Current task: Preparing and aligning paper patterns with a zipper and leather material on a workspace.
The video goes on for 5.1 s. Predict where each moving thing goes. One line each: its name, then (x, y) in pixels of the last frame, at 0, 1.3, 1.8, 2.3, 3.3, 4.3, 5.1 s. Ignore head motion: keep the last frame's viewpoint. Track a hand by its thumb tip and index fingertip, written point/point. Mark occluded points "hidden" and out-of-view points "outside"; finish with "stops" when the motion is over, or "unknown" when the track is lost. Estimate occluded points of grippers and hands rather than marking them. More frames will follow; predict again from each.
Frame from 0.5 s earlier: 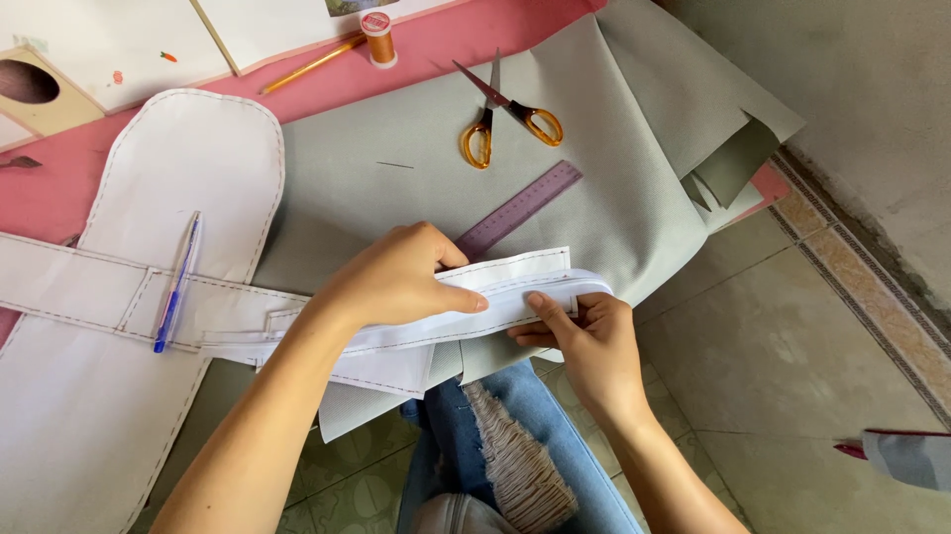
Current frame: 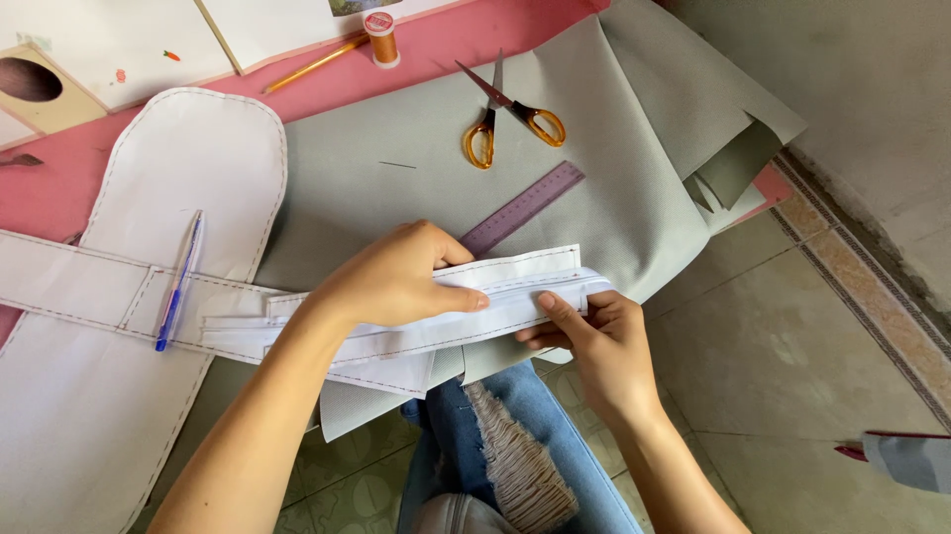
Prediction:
left hand: (475, 307)/(468, 307) (469, 312)/(463, 309) (473, 304)/(464, 299) (471, 308)/(458, 301) (478, 309)/(474, 301) (495, 310)/(478, 308) (492, 315)/(464, 325)
right hand: (536, 292)/(535, 303) (511, 305)/(512, 305) (514, 303)/(514, 308) (539, 284)/(518, 292) (535, 293)/(527, 297) (606, 282)/(550, 288) (599, 291)/(571, 288)

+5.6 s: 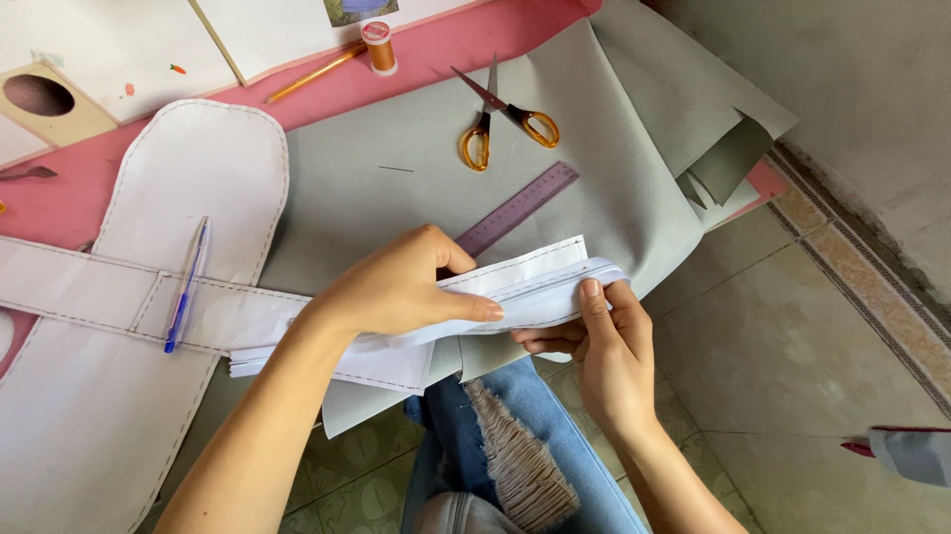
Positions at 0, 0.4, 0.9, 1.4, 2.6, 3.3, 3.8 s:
white paper pattern strip with zipper: (453, 310) (455, 310) (462, 313) (464, 309) (472, 315) (482, 309) (496, 305)
left hand: (494, 315)/(451, 319) (492, 311)/(450, 319) (485, 316)/(444, 322) (481, 317)/(449, 324) (472, 325)/(437, 332) (476, 320)/(425, 333) (480, 314)/(410, 301)
right hand: (592, 287)/(565, 283) (593, 284)/(563, 283) (526, 290)/(525, 291) (535, 286)/(529, 291) (502, 309)/(505, 303) (508, 305)/(510, 304) (540, 313)/(536, 294)

